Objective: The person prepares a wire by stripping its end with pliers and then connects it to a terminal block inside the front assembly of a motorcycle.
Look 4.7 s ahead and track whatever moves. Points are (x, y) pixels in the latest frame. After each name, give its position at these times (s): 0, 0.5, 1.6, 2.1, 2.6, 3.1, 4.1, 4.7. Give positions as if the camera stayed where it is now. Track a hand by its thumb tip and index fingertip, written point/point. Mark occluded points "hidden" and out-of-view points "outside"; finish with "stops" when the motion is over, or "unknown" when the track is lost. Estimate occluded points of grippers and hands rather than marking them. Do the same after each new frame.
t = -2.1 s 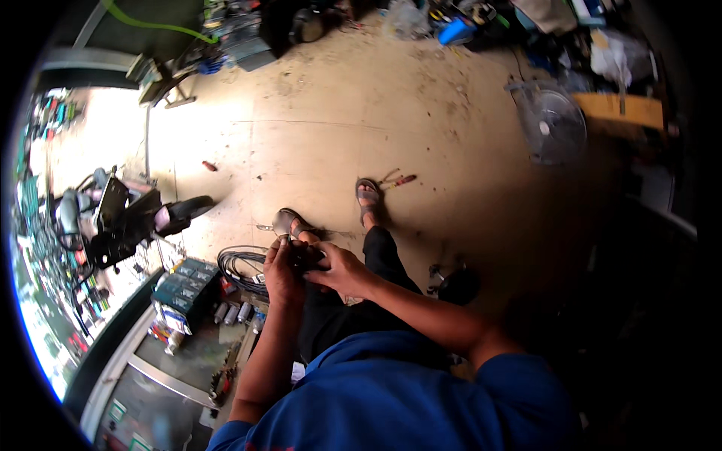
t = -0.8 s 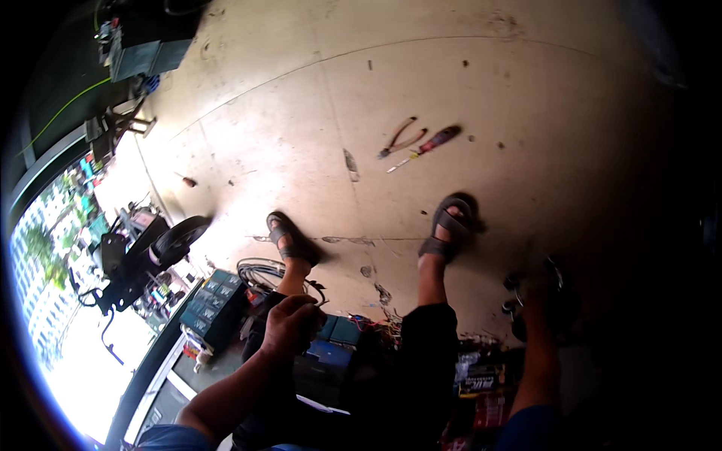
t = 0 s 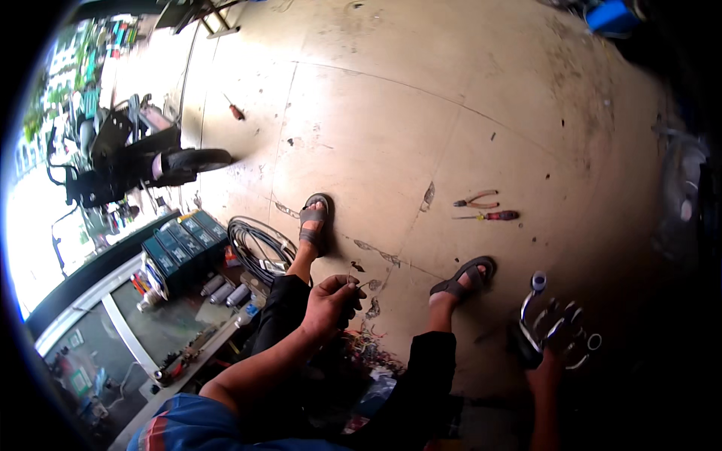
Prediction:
small black electrical part with wires: (349, 302) (265, 287) (274, 293) (282, 302) (194, 258) (166, 193) (181, 181) (174, 177)
black round stool with caster wheels: (546, 334) (358, 175) (342, 266) (353, 254) (297, 232) (319, 213) (327, 180) (327, 180)
left hand: (352, 285)/(355, 285) (263, 268)/(266, 267) (271, 273)/(275, 274) (283, 283)/(288, 285) (193, 245)/(196, 241) (167, 183)/(169, 178) (167, 173)/(172, 166) (161, 159)/(167, 154)
right hand: (533, 365)/(545, 350) (384, 221)/(400, 178) (340, 297)/(350, 274) (355, 286)/(372, 261) (305, 250)/(314, 223) (324, 217)/(335, 203) (199, 85)/(201, 65) (490, 191)/(506, 194)

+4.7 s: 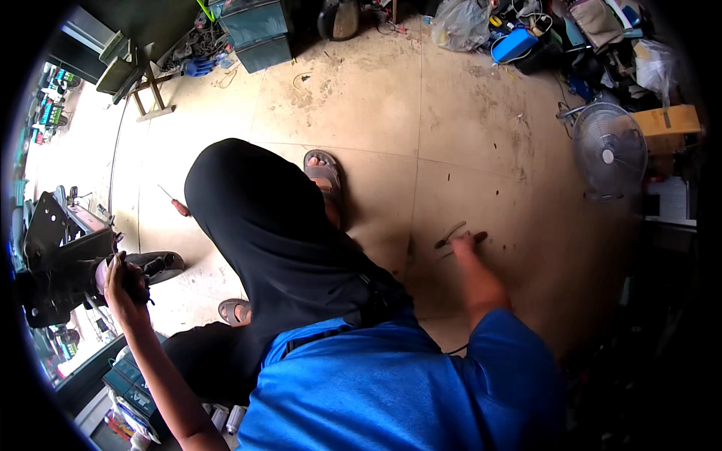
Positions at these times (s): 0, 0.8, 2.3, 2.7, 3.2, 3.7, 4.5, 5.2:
small black electrical part with wires: (135, 284) (137, 286) (105, 282) (105, 284) (106, 288) (104, 279) (102, 272) (103, 281)
red-handled cutting pliers: (450, 236) hidden (94, 247) (91, 269) (113, 260) (91, 270) (91, 267) (89, 275)
left hand: (115, 258)/(122, 252) (114, 274)/(124, 261) (91, 273)/(98, 267) (92, 277)/(98, 269) (92, 280)/(99, 274) (93, 274)/(99, 266) (96, 272)/(103, 263) (102, 263)/(102, 276)
right hand: (452, 233)/(464, 231) (411, 220)/(413, 207) (119, 231)/(116, 224) (115, 263)/(115, 253) (121, 253)/(137, 250) (115, 248)/(100, 238) (116, 238)/(96, 232) (110, 258)/(103, 246)

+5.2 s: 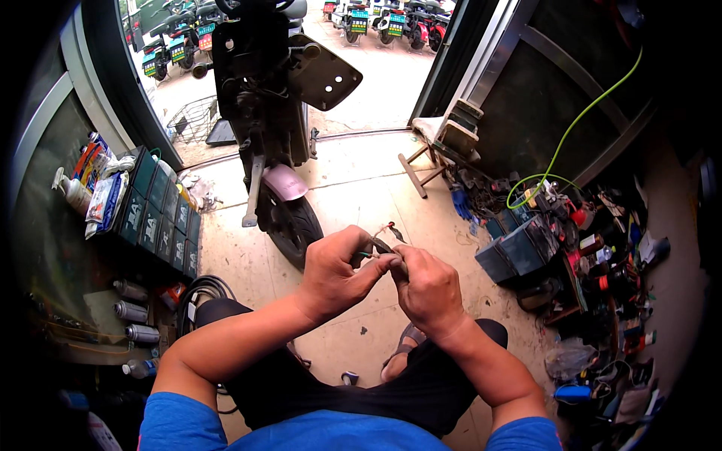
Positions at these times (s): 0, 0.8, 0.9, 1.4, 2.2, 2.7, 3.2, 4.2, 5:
small black electrical part with wires: (361, 256) (365, 247) (366, 248) (368, 248) (370, 250) (371, 254) (370, 257) (377, 263) (394, 269)
red-handled cutting pliers: (391, 255) (395, 252) (396, 253) (396, 255) (397, 256) (400, 256) (398, 256) (438, 238) (439, 240)
left hand: (393, 261)/(370, 256) (398, 250)/(363, 251) (397, 252)/(363, 252) (400, 253)/(366, 252) (399, 255)/(373, 252) (399, 257)/(372, 256) (398, 259)/(370, 257) (375, 243)/(384, 242) (399, 264)/(407, 263)
right hand: (391, 263)/(400, 250) (391, 260)/(398, 247) (392, 260)/(399, 247) (395, 263)/(400, 253) (396, 262)/(405, 255) (396, 260)/(407, 257) (397, 262)/(405, 260) (414, 246)/(410, 243) (418, 250)/(414, 251)

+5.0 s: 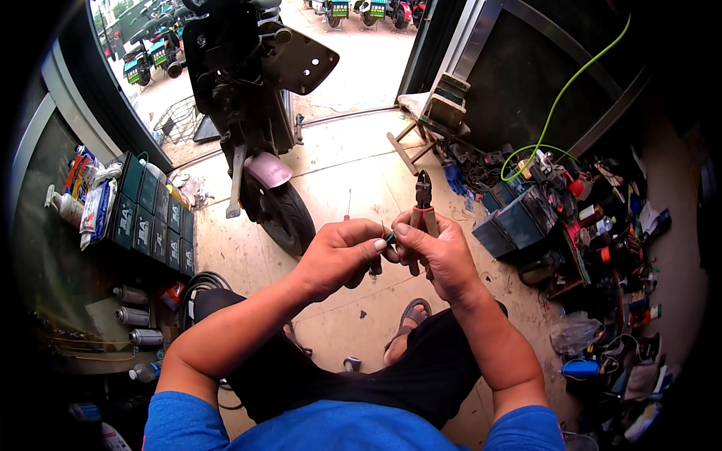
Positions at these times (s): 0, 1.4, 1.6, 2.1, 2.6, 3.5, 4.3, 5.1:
red-handled cutting pliers: (423, 214) (417, 225) (419, 221) (419, 224) (421, 220) (399, 229) (415, 231) (452, 223)
left hand: (383, 242)/(392, 241) (373, 231)/(376, 236) (376, 236)/(377, 239) (383, 247)/(379, 247) (379, 242)/(381, 244) (366, 225)/(363, 227) (382, 241)/(383, 235) (386, 248)/(384, 250)
right hand: (401, 226)/(397, 228) (391, 241)/(389, 238) (393, 237)/(390, 233) (393, 229)/(398, 245) (393, 237)/(391, 235) (380, 243)/(383, 252) (392, 243)/(390, 243) (428, 217)/(432, 218)

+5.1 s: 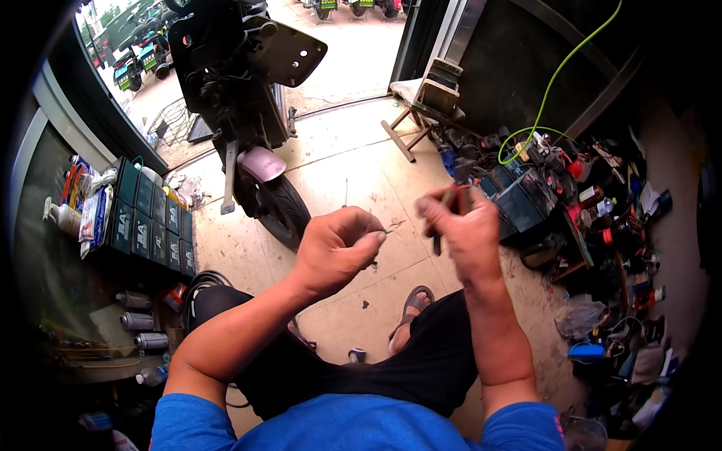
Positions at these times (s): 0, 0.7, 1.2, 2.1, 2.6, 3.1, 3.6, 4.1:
small black electrical part with wires: (375, 246) (369, 249) (363, 250) (376, 246) (352, 244) (357, 241) stops
red-handled cutting pliers: (449, 206) (424, 203) (409, 206) (428, 207) (404, 224) (392, 228) stops
left hand: (382, 235)/(380, 237) (375, 228)/(374, 232) (367, 224)/(371, 224) (379, 235)/(383, 238) (358, 214)/(364, 214) (360, 219)/(367, 218) (362, 219)/(368, 216) (369, 224)/(373, 222)
right hand: (423, 201)/(428, 202) (389, 214)/(393, 216) (381, 219)/(382, 223) (398, 215)/(395, 215) (395, 232)/(398, 213) (396, 236)/(395, 214) (394, 235)/(397, 212) (393, 234)/(404, 231)

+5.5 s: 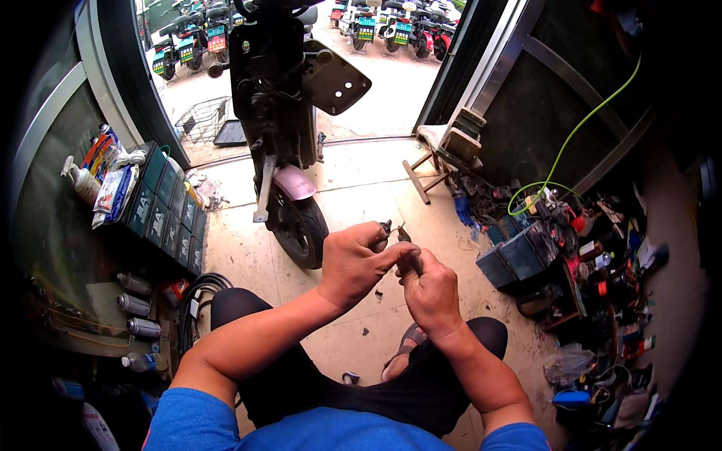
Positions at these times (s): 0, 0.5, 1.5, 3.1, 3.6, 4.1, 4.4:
small black electrical part with wires: (381, 236) (384, 236) (394, 237) (384, 246) (379, 261) stops
red-handled cutting pliers: (408, 250) (415, 244) (417, 248) (430, 266) (404, 276) (409, 284) (430, 259)
left hand: (410, 246)/(372, 256) (406, 240)/(389, 244) (395, 236)/(401, 234) (387, 249)/(388, 249) (383, 266)/(385, 261) (380, 263)/(381, 265) (379, 262)/(379, 266)
right hand: (401, 257)/(407, 259) (404, 252)/(410, 255) (409, 255)/(416, 254) (420, 258)/(414, 229) (403, 270)/(402, 257) (401, 270)/(408, 250) (405, 263)/(404, 264)

